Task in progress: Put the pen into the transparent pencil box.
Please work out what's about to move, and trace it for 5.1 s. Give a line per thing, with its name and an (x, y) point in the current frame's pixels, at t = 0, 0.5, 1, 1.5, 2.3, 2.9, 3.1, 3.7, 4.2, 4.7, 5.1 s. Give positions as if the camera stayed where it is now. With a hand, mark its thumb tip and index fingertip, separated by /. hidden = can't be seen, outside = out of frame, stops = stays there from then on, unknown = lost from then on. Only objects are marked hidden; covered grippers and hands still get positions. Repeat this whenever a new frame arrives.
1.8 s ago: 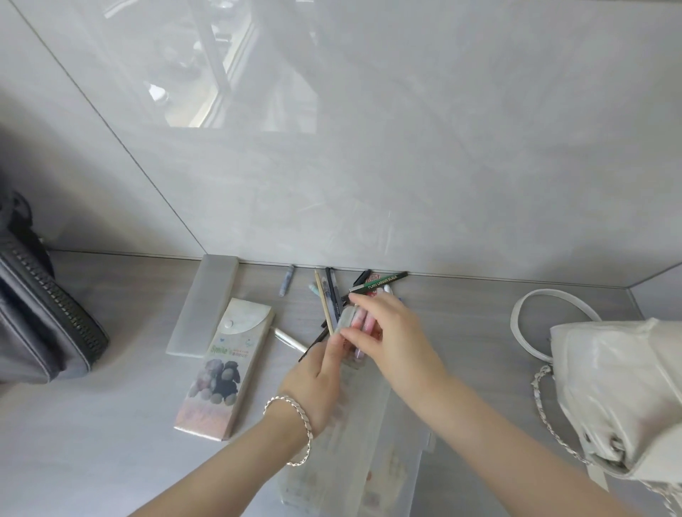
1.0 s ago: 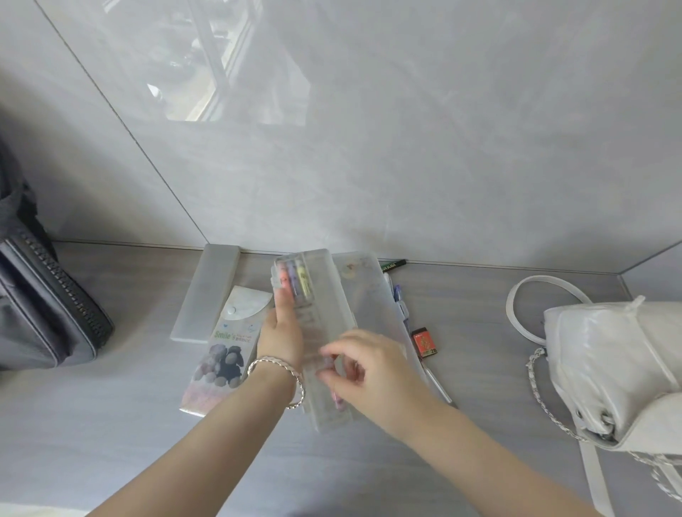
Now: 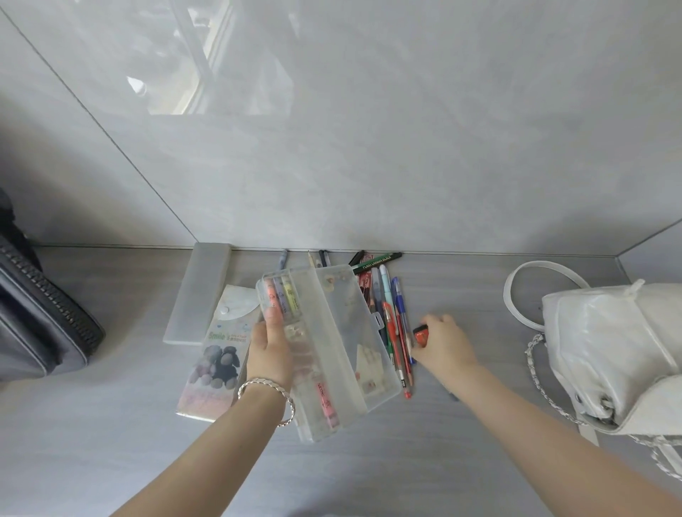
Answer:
transparent pencil box: (327, 350) (342, 336) (336, 343) (320, 342) (321, 366) (358, 375) (367, 378) (380, 396) (346, 374) (339, 382) (335, 384)
short pink highlighter: (326, 403) (325, 403) (324, 402) (322, 402) (294, 416) (353, 431) (363, 436) (361, 457) (330, 432) (318, 439) (313, 441)
orange and black eraser: (421, 336) (329, 368) (328, 369) (296, 344) (287, 351) (331, 364) (342, 369) (354, 384) (314, 366) (304, 373) (300, 375)
blue ballpoint pen: (404, 318) (404, 318) (404, 318) (404, 318) (387, 276) (359, 341) (384, 349) (381, 404) (347, 397) (336, 405) (331, 406)
pale blue pen: (388, 296) (388, 296) (388, 296) (388, 296) (383, 282) (372, 391) (380, 388) (392, 431) (354, 386) (343, 392) (339, 394)
red pencil: hidden hidden hidden hidden (411, 341) (411, 341) (411, 341) (411, 341) (411, 341) (416, 330) (404, 323)
left hand: (267, 303)/(274, 310) (285, 299)/(308, 321) (276, 301)/(300, 325) (259, 301)/(266, 301) (267, 305)/(283, 320) (302, 320)/(323, 336) (312, 324)/(332, 332) (329, 331)/(348, 344) (285, 319)/(304, 337) (272, 329)/(291, 343) (270, 329)/(284, 347)
right hand: (414, 340)/(420, 323) (317, 387)/(317, 358) (328, 384)/(314, 351) (347, 341)/(331, 338) (383, 292)/(393, 283) (353, 360)/(356, 322) (365, 349)/(376, 314) (361, 359)/(366, 315) (430, 337)/(426, 325) (420, 350)/(427, 346) (393, 348)/(401, 357)

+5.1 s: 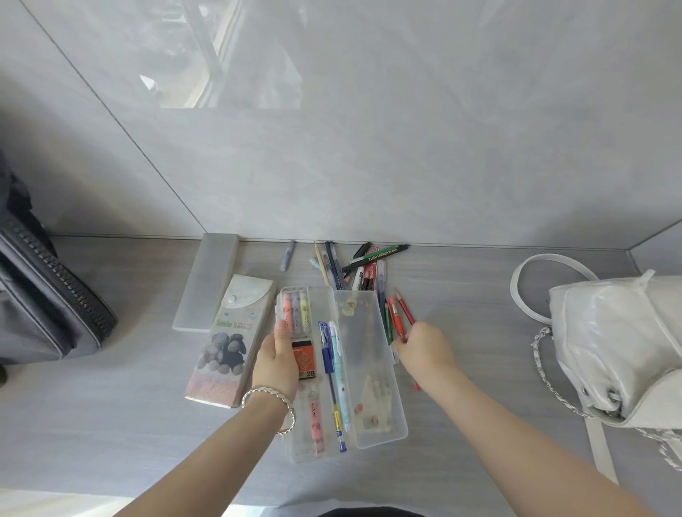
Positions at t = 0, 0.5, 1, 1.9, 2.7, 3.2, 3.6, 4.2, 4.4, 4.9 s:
transparent pencil box: (339, 371) (346, 360) (354, 375) (302, 337) (374, 327) (250, 306) (253, 316) (288, 313) (312, 313) (328, 319)
short pink highlighter: (317, 425) (339, 415) (327, 426) (277, 387) (252, 367) (238, 355) (235, 365) (285, 365) (289, 370) (303, 384)
orange and black eraser: (304, 360) (321, 350) (327, 358) (270, 329) (355, 324) (218, 302) (217, 313) (255, 312) (279, 313) (296, 320)
blue ballpoint pen: (332, 385) (350, 368) (348, 385) (287, 342) (369, 307) (245, 313) (241, 323) (282, 321) (295, 300) (315, 306)
pale blue pen: (341, 376) (349, 381) (357, 386) (296, 336) (380, 306) (254, 310) (249, 318) (291, 315) (306, 297) (327, 302)
red gel pen: (401, 330) (339, 361) (332, 380) (254, 323) (240, 318) (233, 315) (222, 318) (260, 317) (276, 299) (301, 311)
short gray-blue highlighter: (288, 256) (288, 256) (288, 256) (276, 217) (247, 301) (228, 358) (225, 368) (274, 368) (289, 385) (293, 395)
short teal highlighter: (315, 265) (315, 265) (315, 265) (315, 265) (315, 265) (315, 265) (307, 274) (287, 296) (290, 315) (299, 361)
red pencil: (408, 312) (415, 330) stops
left hand: (275, 317)/(289, 334) (292, 306)/(310, 322) (307, 307)/(326, 326) (250, 286)/(276, 298) (329, 282)/(339, 303) (179, 269)/(198, 283) (183, 279)/(214, 298) (219, 278)/(243, 294) (242, 278)/(266, 297) (259, 282)/(280, 297)
right hand: (398, 338)/(405, 348) (334, 353)/(342, 331) (340, 331)/(338, 317) (285, 230)/(272, 216) (353, 362)/(352, 359) (370, 305)/(357, 303) (331, 268)/(318, 257) (287, 301)/(274, 278) (275, 352)/(263, 333) (310, 372)/(305, 358)

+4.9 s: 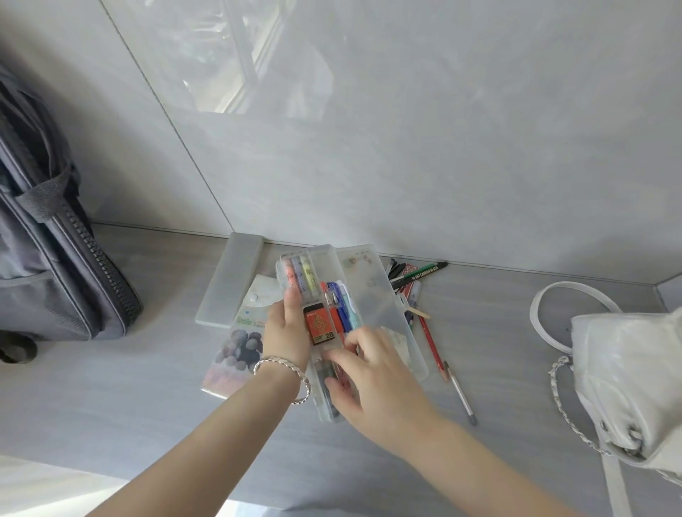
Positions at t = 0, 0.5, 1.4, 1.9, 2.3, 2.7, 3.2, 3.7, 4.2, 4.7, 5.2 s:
transparent pencil box: (350, 326) (352, 345) (343, 359) (344, 382) (343, 375) (328, 369) (315, 359) (300, 354) (313, 356) (335, 360) (352, 349)
short pink highlighter: (319, 387) (332, 403) hidden hidden hidden hidden hidden hidden hidden hidden hidden
orange and black eraser: (319, 324) (311, 334) hidden hidden hidden (307, 367) (299, 356) (285, 353) (298, 356) (323, 357) hidden
blue ballpoint pen: (341, 311) (343, 356) hidden hidden hidden hidden hidden hidden hidden hidden hidden
pale blue pen: (352, 309) (352, 348) hidden hidden hidden hidden hidden hidden hidden hidden hidden
red gel pen: (334, 314) (335, 358) hidden hidden hidden hidden hidden hidden hidden hidden hidden
short teal highlighter: (321, 364) (322, 405) hidden hidden hidden hidden hidden hidden hidden hidden hidden
red-labeled pen refill pack: hidden hidden hidden (398, 309) (398, 309) (398, 309) (398, 309) (398, 309) (401, 308) (372, 295) (354, 318)
left hand: (287, 284)/(304, 300) (278, 293)/(298, 300) (357, 306)/(338, 318) (349, 318)/(343, 325) (312, 309)/(357, 326) (282, 329)/(252, 341) (266, 297)/(267, 317) (251, 297)/(271, 330) (265, 296)/(275, 319) (288, 307)/(287, 326) (306, 298)/(320, 318)
right hand: (330, 376)/(325, 362) (423, 320)/(396, 327) (339, 370)/(356, 337) (330, 372)/(335, 343) (387, 333)/(384, 319) (393, 344)/(378, 336) (416, 316)/(415, 304) (399, 310)/(407, 304) (396, 307)/(406, 311) (371, 331)/(372, 330) (339, 348)/(332, 334)

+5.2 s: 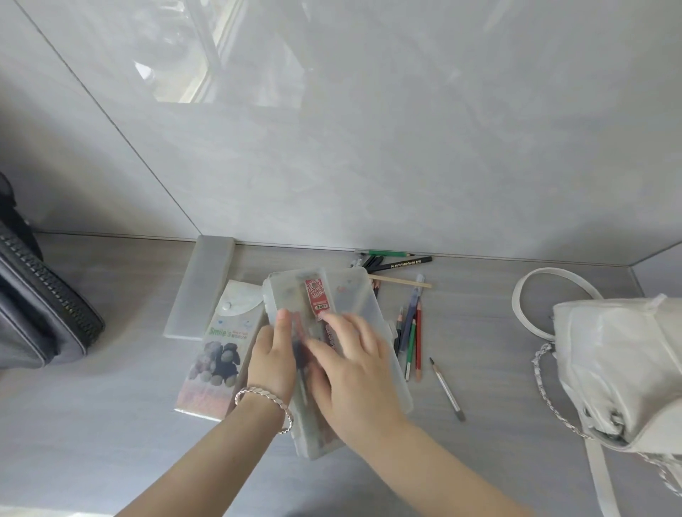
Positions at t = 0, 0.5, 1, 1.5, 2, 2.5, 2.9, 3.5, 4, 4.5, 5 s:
transparent pencil box: (332, 357) (323, 354) (308, 357) (299, 346) (279, 343) (313, 343) (317, 350) (317, 371) (316, 364) (259, 348) (244, 341)
red-labeled pen refill pack: (328, 336) (316, 355) (302, 356) (293, 341) (269, 337) (306, 338) (312, 350) (308, 375) (308, 360) (246, 343) (227, 333)
purple-gray pen: (410, 314) (413, 310) (415, 308) (402, 252) (370, 263) (304, 394) (306, 313) (276, 325) (256, 345) (239, 364) (220, 357)
black marker with gold lettering: (402, 264) (402, 264) (402, 264) (402, 264) (355, 293) (294, 331) (299, 330) (290, 399) (291, 374) (233, 366) (215, 359)
clear gel pen: hidden hidden hidden hidden hidden hidden hidden hidden hidden (347, 301) (324, 281)
left hand: (280, 307)/(297, 326) (261, 295)/(270, 305) (250, 300)/(264, 310) (239, 292)/(255, 302) (216, 292)/(234, 306) (251, 291)/(262, 305) (265, 298)/(282, 317) (264, 317)/(279, 325) (265, 308)/(282, 320) (202, 298)/(216, 308) (182, 292)/(198, 304)
right hand: (318, 359)/(310, 343) (377, 305)/(373, 294) (408, 295)/(411, 304) (410, 261)/(416, 268) (378, 266)/(381, 270) (340, 393)/(300, 381) (292, 318)/(299, 344) (276, 329)/(275, 295) (275, 317)/(284, 292) (350, 263)/(357, 261) (350, 260)/(336, 255)

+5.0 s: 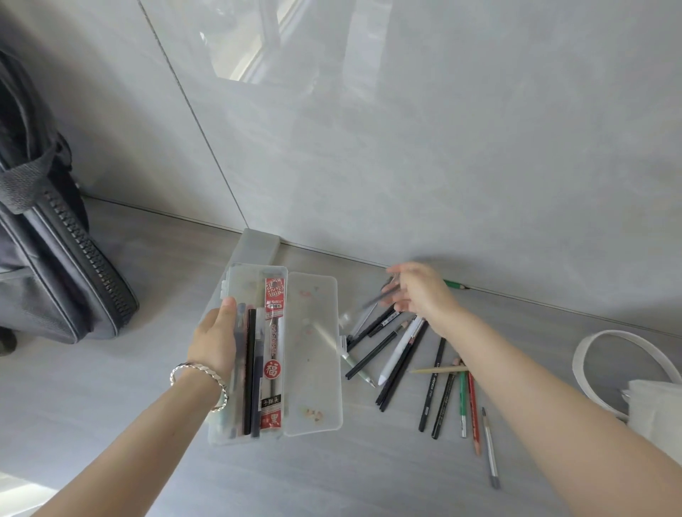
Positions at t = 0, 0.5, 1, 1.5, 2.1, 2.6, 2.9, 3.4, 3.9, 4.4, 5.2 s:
transparent pencil box: (279, 354) (278, 355) (281, 358) (347, 382) (370, 380) (356, 406) (342, 403) (286, 363) (269, 370) (285, 368) (333, 384)
red-labeled pen refill pack: (272, 354) (271, 355) (276, 358) (341, 378) (344, 400) (346, 419) (332, 410) (280, 364) (263, 370) (280, 369) (337, 388)
purple-gray pen: (257, 373) (256, 375) (261, 377) (329, 417) (329, 432) (328, 446) (316, 425) (264, 382) (249, 390) (265, 388) (325, 423)
black marker with gold lettering: (249, 371) (246, 373) (251, 375) (320, 401) (335, 401) (322, 430) (308, 423) (256, 383) (238, 391) (254, 389) (313, 410)
clear gel pen: (371, 303) (402, 276) (364, 271) (363, 345) (323, 408) (306, 436) (296, 423) (246, 380) (229, 389) (244, 390) (303, 411)
gray gel pen: (365, 317) (365, 317) (368, 292) (360, 345) (316, 385) (298, 444) (287, 435) (234, 395) (216, 405) (231, 400) (295, 429)
white retractable pen: (400, 351) (400, 351) (400, 351) hidden hidden hidden hidden (393, 353) (406, 352) (430, 314) (339, 349)
black pen with white print: (375, 325) (375, 325) (375, 325) (375, 325) (375, 325) (375, 325) (375, 325) (375, 325) (375, 325) (393, 330) hidden
left hand: (226, 293)/(238, 304) (223, 294)/(235, 304) (229, 297)/(245, 304) (304, 312)/(310, 325) (314, 305)/(327, 313) (306, 328)/(322, 334) (290, 332)/(295, 330) (237, 298)/(243, 305) (217, 308)/(230, 317) (233, 304)/(245, 313) (288, 325)/(294, 333)
right hand: (404, 286)/(388, 276) (393, 307)/(386, 289) (367, 285)/(371, 301) (343, 338)/(345, 314) (336, 361)/(343, 315) (315, 362)/(310, 331) (328, 354)/(322, 324) (404, 332)/(419, 318) (406, 332)/(419, 340) (413, 299)/(421, 309) (317, 366)/(333, 353)

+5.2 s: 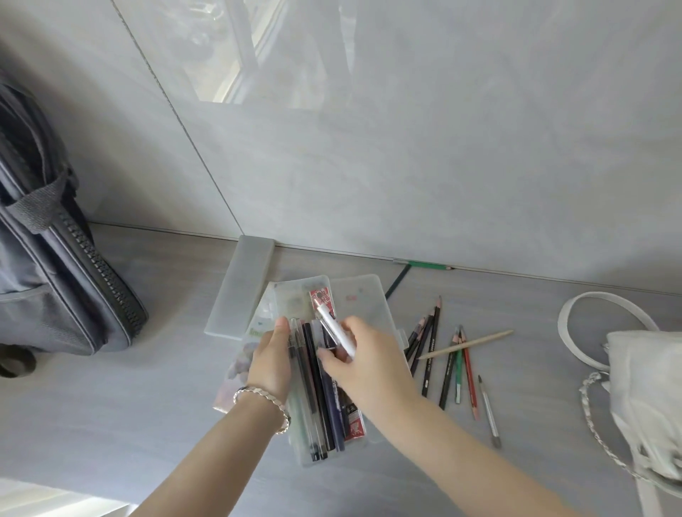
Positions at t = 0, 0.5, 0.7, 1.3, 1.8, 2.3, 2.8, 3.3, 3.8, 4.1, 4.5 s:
transparent pencil box: (336, 365) (344, 375) (348, 379) (338, 360) (262, 348) (295, 356) (359, 369) (395, 407) (384, 383) (372, 389) (379, 403)
red-labeled pen refill pack: (340, 368) hidden hidden hidden (254, 343) (290, 352) (356, 361) (364, 370) (370, 378) hidden hidden
purple-gray pen: (331, 400) (338, 423) (323, 414) (280, 388) (246, 368) (284, 379) (309, 386) (336, 393) (364, 401) hidden hidden
black marker with gold lettering: (319, 386) (324, 395) (311, 392) (271, 381) (238, 371) (277, 380) (300, 389) (326, 399) (352, 410) hidden hidden
clear gel pen: (310, 391) (314, 401) hidden hidden hidden hidden hidden hidden (331, 403) hidden hidden
gray gel pen: (304, 400) (307, 409) hidden hidden hidden hidden hidden hidden (322, 414) hidden hidden
white retractable pen: (337, 329) (322, 318) (314, 356) (296, 353) (224, 359) (265, 366) (330, 376) (357, 431) (341, 403) (361, 400) (371, 431)
black pen with white print: hidden hidden hidden hidden (262, 366) (298, 373) (370, 401) (396, 467) (378, 401) (383, 418) hidden
white and green pen: (347, 343) (347, 343) (347, 343) (347, 343) (347, 343) (366, 309) (347, 387) (374, 438) (355, 402) (376, 408) (386, 427)
left hand: (288, 310)/(296, 324) (292, 315)/(305, 325) (296, 316)/(312, 334) (277, 324)/(297, 329) (201, 300)/(223, 310) (243, 302)/(261, 318) (302, 303)/(315, 310) (330, 327)/(340, 328) (313, 319)/(311, 316) (322, 318)/(343, 327) (373, 347)/(374, 360)
right hand: (318, 345)/(332, 333) (319, 318)/(303, 276) (302, 333)/(296, 297) (295, 377)/(313, 332) (339, 322)/(340, 308) (359, 305)/(362, 290) (342, 347)/(348, 319) (355, 379)/(354, 347) (458, 327)/(450, 329) (401, 374)/(391, 344) (385, 384)/(380, 375)

